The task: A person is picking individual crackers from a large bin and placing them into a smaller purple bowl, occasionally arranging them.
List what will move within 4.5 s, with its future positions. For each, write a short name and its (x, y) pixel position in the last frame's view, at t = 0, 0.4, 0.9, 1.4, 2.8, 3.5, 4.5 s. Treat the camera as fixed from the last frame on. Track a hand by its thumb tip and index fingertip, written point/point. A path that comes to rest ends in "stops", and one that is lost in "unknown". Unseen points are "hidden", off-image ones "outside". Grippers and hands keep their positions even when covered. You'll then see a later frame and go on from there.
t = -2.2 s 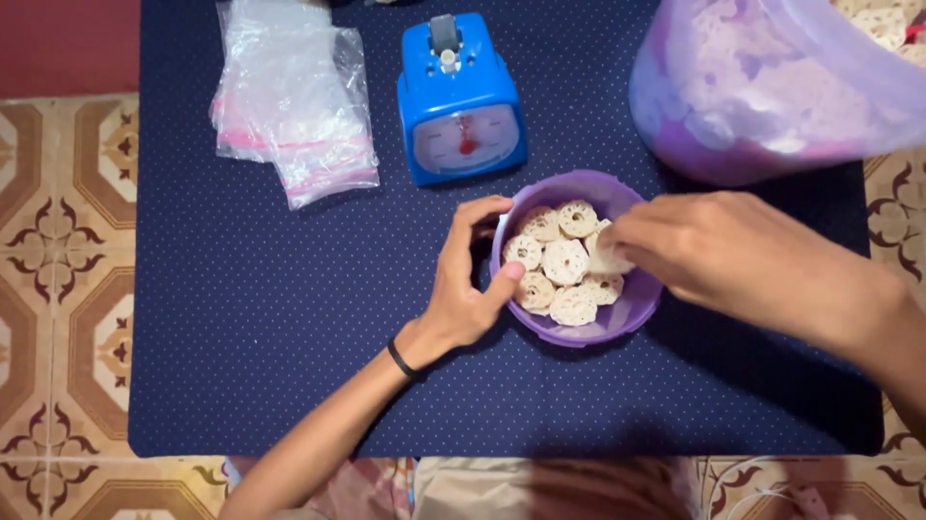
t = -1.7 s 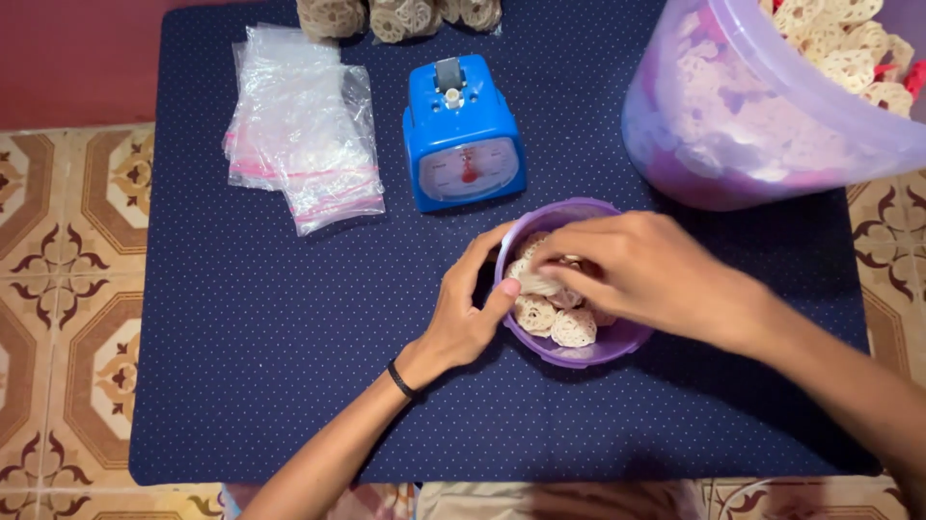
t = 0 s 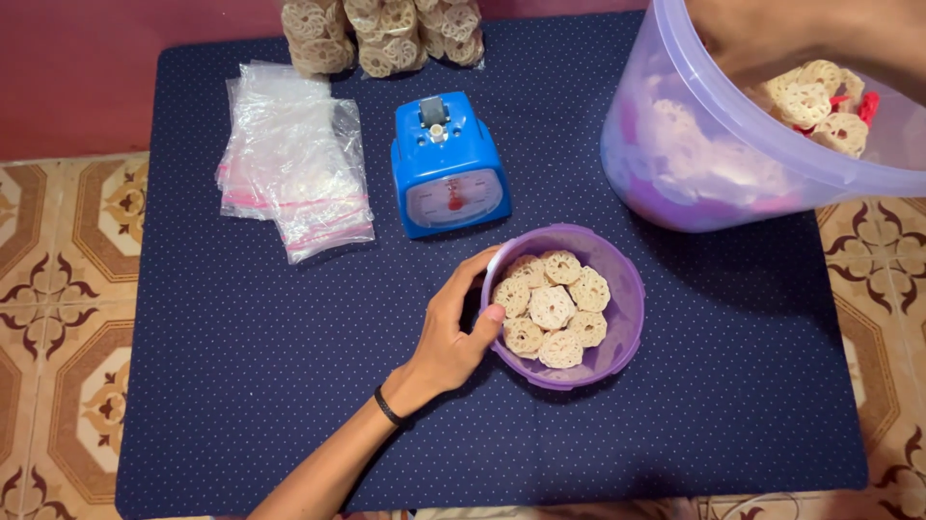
round beige lattice cracker: hidden hidden (852, 111) (841, 92) (843, 231) (755, 261) (526, 267)

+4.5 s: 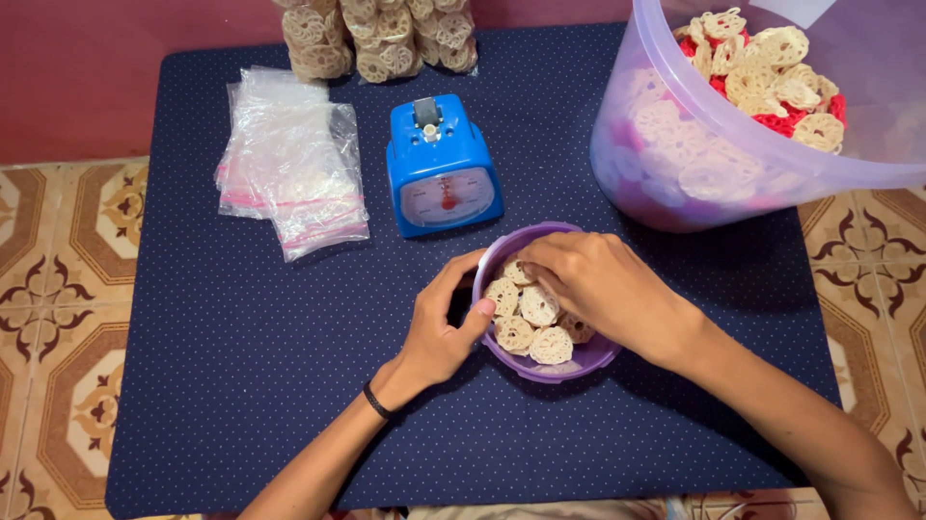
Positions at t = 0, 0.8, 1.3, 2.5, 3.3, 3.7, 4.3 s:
ragged cream lattice cracker: hidden hidden hidden (812, 119) (842, 111) (900, 62) (740, 296)
right hand: (536, 272)/(524, 272) (564, 288)/(523, 286) (852, 68)/(809, 58) (810, 117)/(788, 105) (844, 64)/(811, 63) (900, 81)/(879, 22) (734, 300)/(735, 278)

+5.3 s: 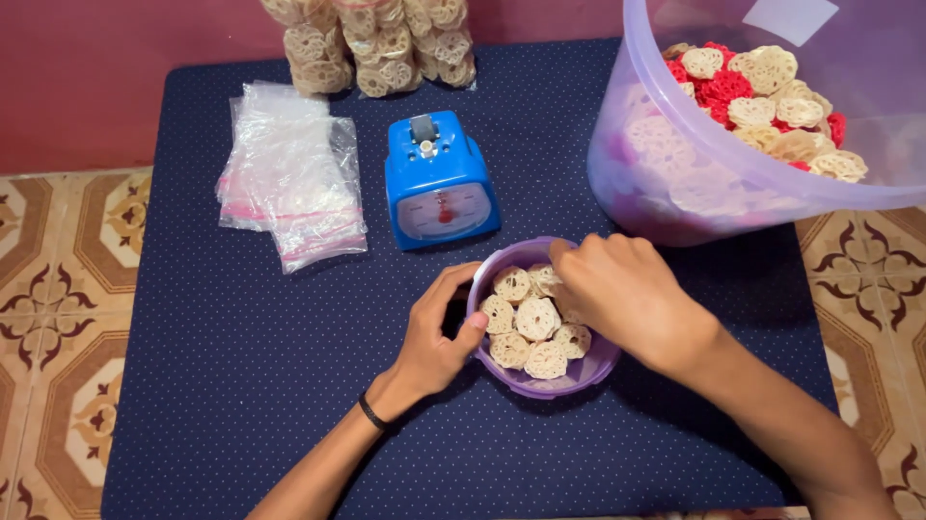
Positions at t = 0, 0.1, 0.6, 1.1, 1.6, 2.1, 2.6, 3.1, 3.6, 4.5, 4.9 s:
round white lattice cracker: hidden hidden hidden hidden hidden hidden hidden hidden (756, 120) (830, 87) (840, 73)
right hand: (570, 293)/(581, 275) (568, 288)/(574, 270) (559, 280)/(561, 257) (563, 281)/(557, 255) (575, 280)/(569, 273) (691, 272)/(643, 249) (809, 34)/(796, 13) (752, 96)/(745, 92) (755, 150)/(718, 138) (811, 133)/(807, 67) (820, 117)/(815, 59)

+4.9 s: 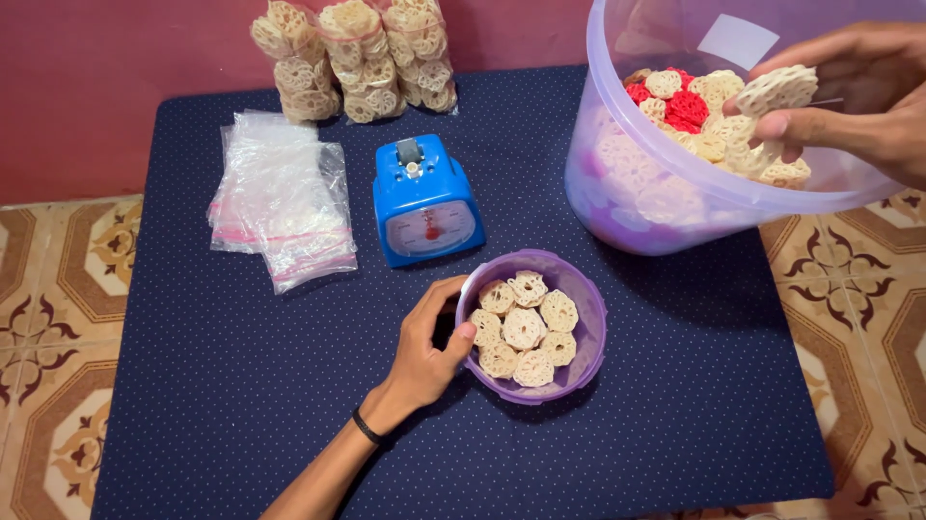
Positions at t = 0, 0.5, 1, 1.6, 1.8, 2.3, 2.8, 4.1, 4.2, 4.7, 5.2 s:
round white lattice cracker: (776, 91) (782, 85) (723, 250) (559, 293) (583, 286) (579, 271) (556, 299) (549, 296) (550, 296) (544, 302) (544, 302)
right hand: (762, 130)/(753, 79) (778, 96)/(753, 69) (707, 274)/(687, 234) (609, 334)/(557, 296) (627, 342)/(594, 298) (590, 290)/(581, 267) (562, 310)/(565, 313) (579, 322)/(581, 337) (580, 322)/(583, 336) (573, 332)/(547, 345) (571, 342)/(545, 355)

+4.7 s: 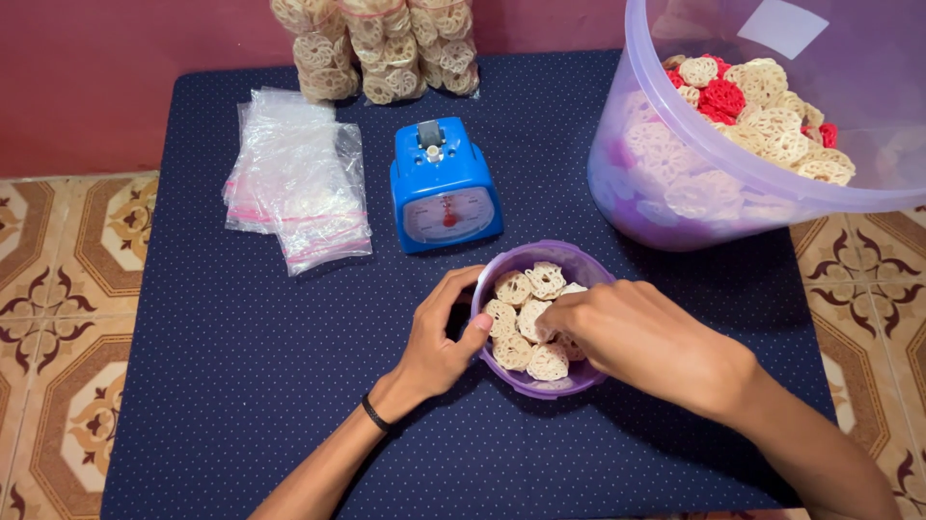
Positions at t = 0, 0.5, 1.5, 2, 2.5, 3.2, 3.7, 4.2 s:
round cream lattice cracker: hidden hidden hidden (756, 148) (751, 114) (897, 56) (594, 317) (571, 323)
right hand: (590, 334)/(562, 346) (587, 345)/(560, 356) (761, 205)/(705, 186) (760, 168)/(729, 146) (759, 126)/(733, 81) (855, 80)/(829, 70) (580, 356)/(563, 306) (568, 339)/(563, 337)

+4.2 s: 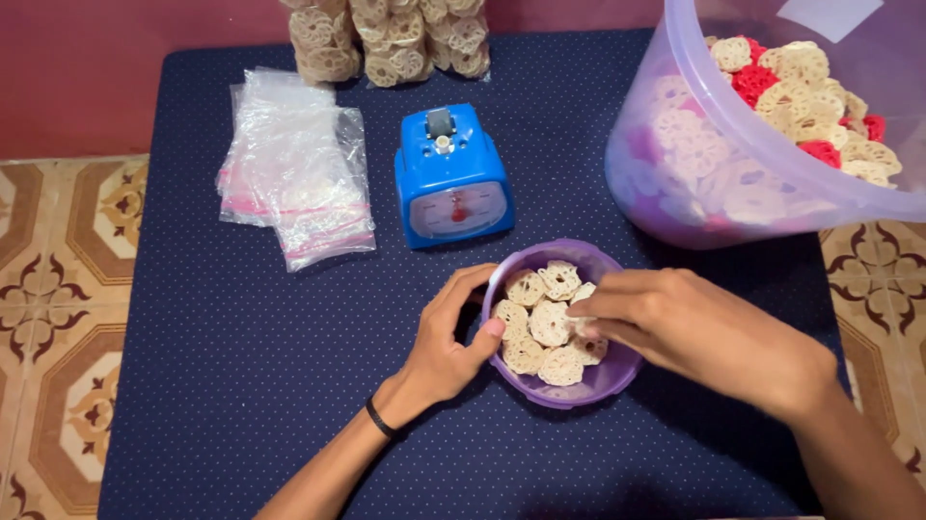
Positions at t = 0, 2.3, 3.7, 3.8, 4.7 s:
round cream lattice cracker: (587, 324) (600, 345) stops
pair of beige lattice crackers: hidden (806, 114) (806, 114) (794, 123) (909, 81)
right hand: (584, 341)/(578, 338) (919, 79)/(883, 96) (783, 133)/(795, 132) (792, 157)/(739, 108) (818, 109)/(854, 117)

